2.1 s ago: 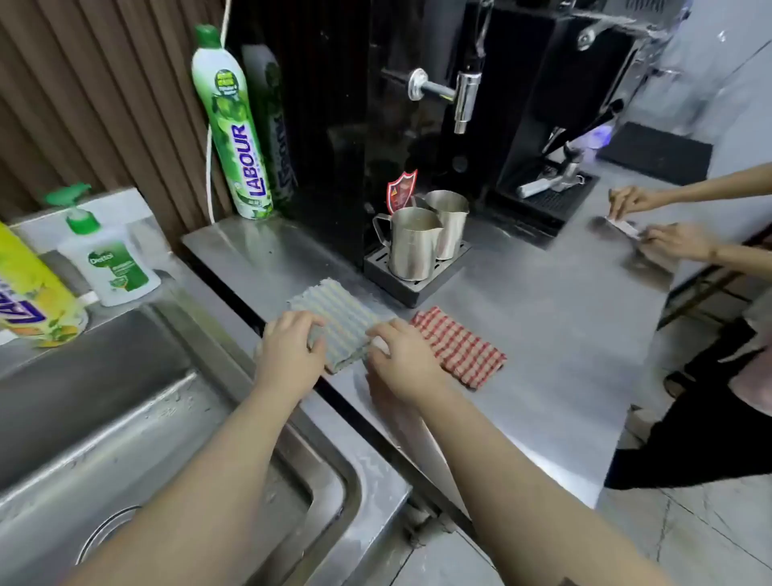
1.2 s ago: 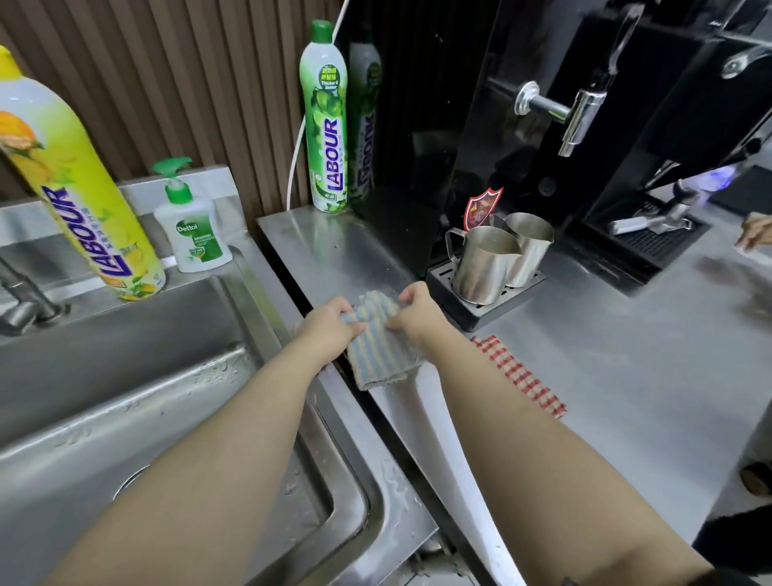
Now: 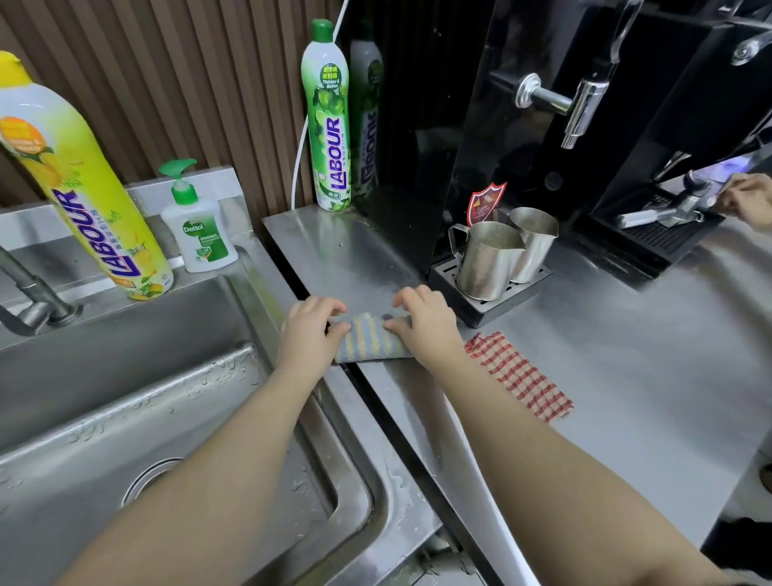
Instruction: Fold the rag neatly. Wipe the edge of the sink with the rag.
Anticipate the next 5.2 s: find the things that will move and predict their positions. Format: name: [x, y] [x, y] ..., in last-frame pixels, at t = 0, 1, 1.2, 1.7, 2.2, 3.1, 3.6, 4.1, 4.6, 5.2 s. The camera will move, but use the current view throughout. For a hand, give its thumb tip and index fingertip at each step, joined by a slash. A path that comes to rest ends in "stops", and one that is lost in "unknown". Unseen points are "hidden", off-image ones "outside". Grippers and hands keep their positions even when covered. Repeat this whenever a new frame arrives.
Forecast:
blue and beige striped rag: [370, 340] outside outside outside outside outside outside outside outside outside
left hand: [347, 319]/[342, 311] outside outside outside outside outside outside outside outside outside
right hand: [385, 319]/[396, 306] outside outside outside outside outside outside outside outside outside

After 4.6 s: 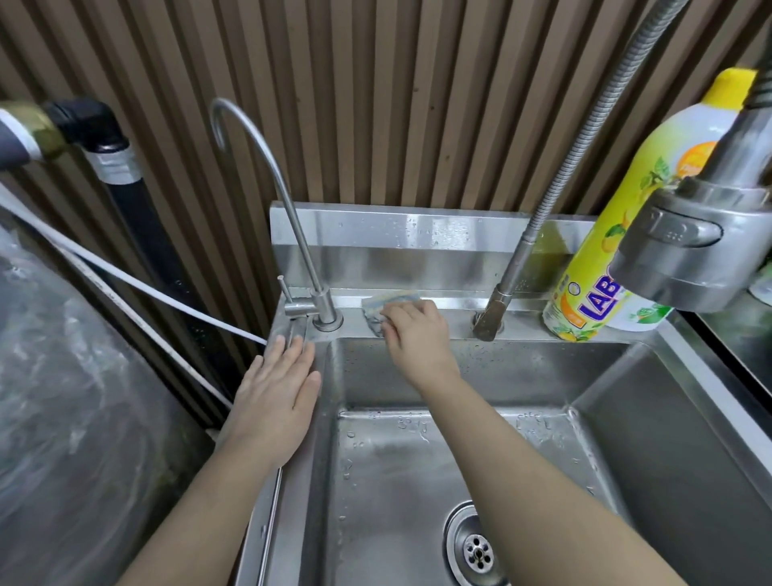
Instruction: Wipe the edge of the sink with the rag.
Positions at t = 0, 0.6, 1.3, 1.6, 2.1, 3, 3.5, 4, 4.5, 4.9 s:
blue and beige striped rag: [390, 309] [355, 223] [355, 241] [381, 261] [459, 256] [472, 266] [508, 243] [423, 308] [426, 313] [381, 306]
left hand: [314, 369]/[309, 330] [316, 368]/[313, 334] [312, 373]/[312, 331] [310, 373]/[313, 329] [313, 373]/[314, 331] [313, 374]/[315, 340] [314, 372]/[315, 338] [312, 370]/[315, 335] [312, 368]/[315, 333] [287, 431]/[289, 383]
right hand: [388, 321]/[383, 319] [348, 264]/[312, 232] [351, 281]/[315, 268] [380, 296]/[348, 279] [426, 250]/[463, 236] [449, 237]/[490, 248] [482, 216]/[516, 210] [400, 327]/[411, 320] [396, 321]/[402, 295] [352, 329]/[350, 300]

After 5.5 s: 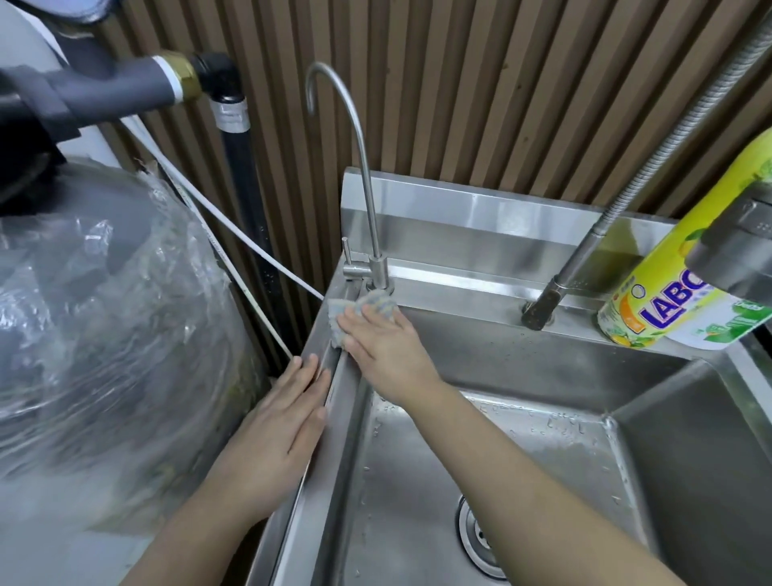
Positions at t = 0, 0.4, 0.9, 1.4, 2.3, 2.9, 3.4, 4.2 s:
blue and beige striped rag: [362, 313] [354, 307] [352, 339] [366, 316] [346, 354] [344, 318] [332, 398] [334, 401]
left hand: [326, 412]/[331, 361] [325, 417]/[330, 369] [305, 482]/[310, 411] [310, 489]/[306, 417] [296, 507]/[304, 434] [301, 515]/[306, 438] outside/[282, 524] outside
right hand: [344, 333]/[337, 313] [327, 316]/[325, 291] [331, 360]/[334, 322] [353, 330]/[354, 302] [336, 367]/[317, 339] [320, 323]/[318, 293] [307, 436]/[287, 382] [315, 420]/[311, 369]

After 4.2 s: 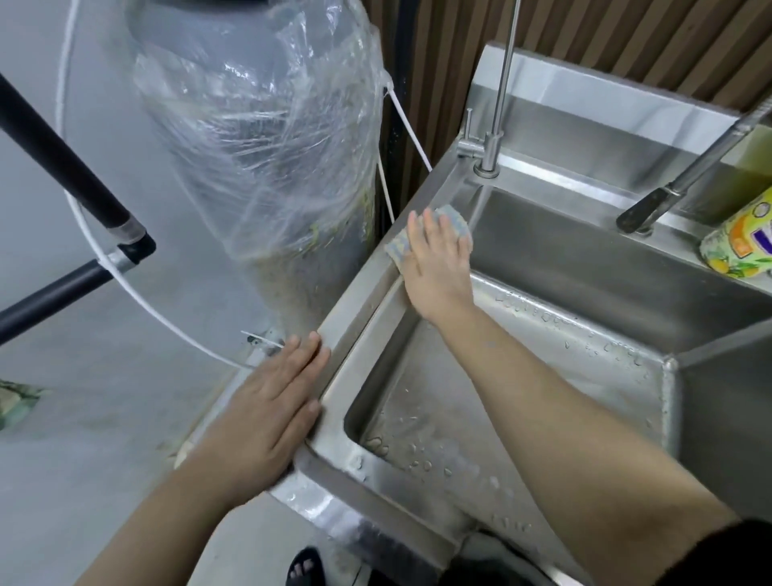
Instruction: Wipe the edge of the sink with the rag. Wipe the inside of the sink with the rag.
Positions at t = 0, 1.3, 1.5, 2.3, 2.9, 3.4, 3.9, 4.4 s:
blue and beige striped rag: [428, 239] [343, 349] [347, 334] [360, 356] [363, 467] [373, 500] [380, 507] [346, 487]
left hand: [320, 398]/[331, 346] [240, 469]/[263, 401] [222, 485]/[250, 418] [233, 471]/[260, 396] [304, 461]/[343, 427] [312, 544]/[332, 471] [334, 454]/[336, 423] [343, 369]/[324, 384]
right hand: [411, 248]/[416, 210] [307, 380]/[308, 328] [319, 356]/[316, 310] [304, 399]/[315, 345] [341, 554]/[352, 477] [370, 567]/[380, 485] [450, 470]/[431, 476] [412, 431]/[406, 413]

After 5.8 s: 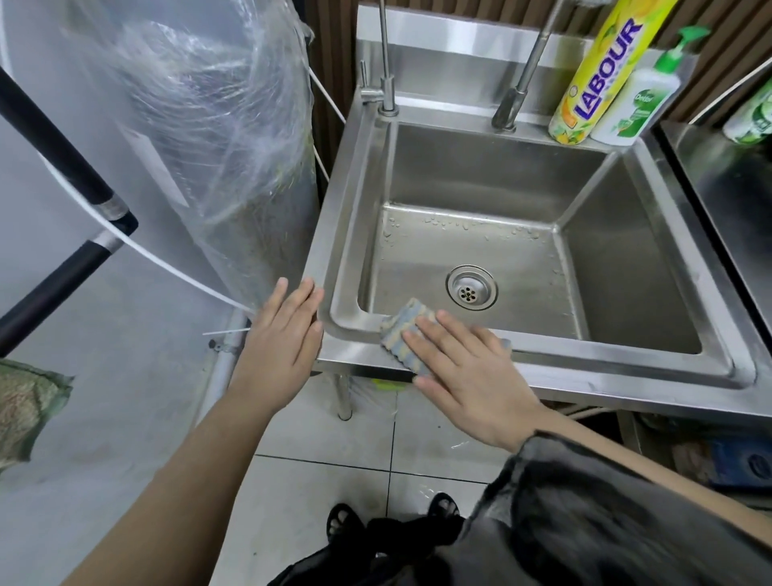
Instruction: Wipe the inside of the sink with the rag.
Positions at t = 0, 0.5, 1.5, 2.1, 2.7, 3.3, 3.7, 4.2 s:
blue and beige striped rag: [416, 335] [549, 338] [652, 361] [726, 351] [705, 269] [683, 212] [685, 209] [662, 174]
left hand: [317, 319]/[317, 290] [420, 346]/[423, 320] [569, 384]/[565, 358] [629, 368]/[627, 353] [716, 387]/[728, 364] [709, 301]/[727, 286] [698, 302]/[723, 285] [689, 242]/[705, 232]
right hand: [421, 364]/[414, 331] [542, 360]/[544, 344] [633, 376]/[632, 361] [732, 370]/[706, 332] [719, 290]/[686, 265] [690, 228]/[678, 203] [701, 226]/[662, 214] [667, 190]/[649, 176]

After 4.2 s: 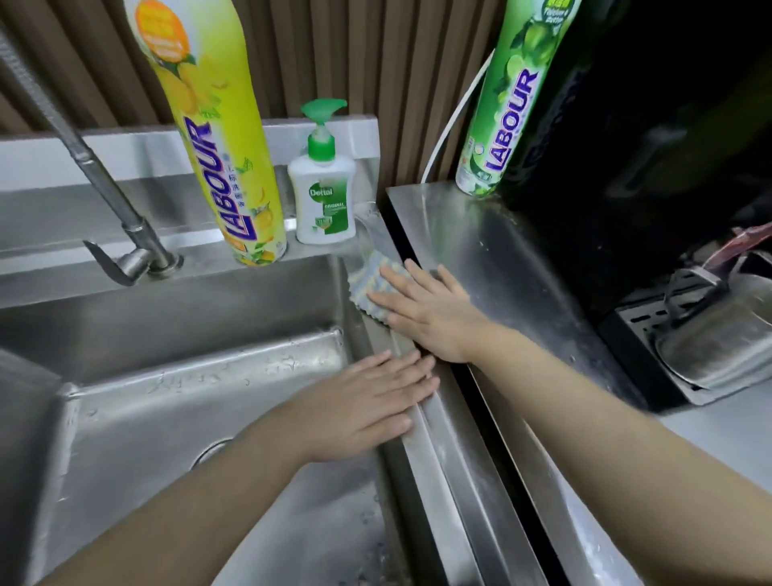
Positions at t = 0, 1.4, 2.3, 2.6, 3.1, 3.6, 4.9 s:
blue and beige striped rag: [379, 286] [377, 250] [363, 214] [350, 220] [366, 231] [378, 249] [378, 263]
white Dettol soap pump bottle: [323, 196] [329, 188] [325, 103] [327, 108] [331, 168] [331, 179] [320, 194]
left hand: [412, 415]/[438, 373] [323, 169]/[283, 90] [340, 82]/[307, 24] [342, 89]/[311, 33] [348, 155]/[324, 109] [347, 164]/[323, 114] [230, 151]/[205, 148]
right hand: [387, 313]/[370, 287] [373, 269]/[370, 255] [343, 237]/[343, 205] [330, 247]/[332, 211] [339, 258]/[345, 223] [359, 280]/[354, 246] [362, 299]/[356, 263]

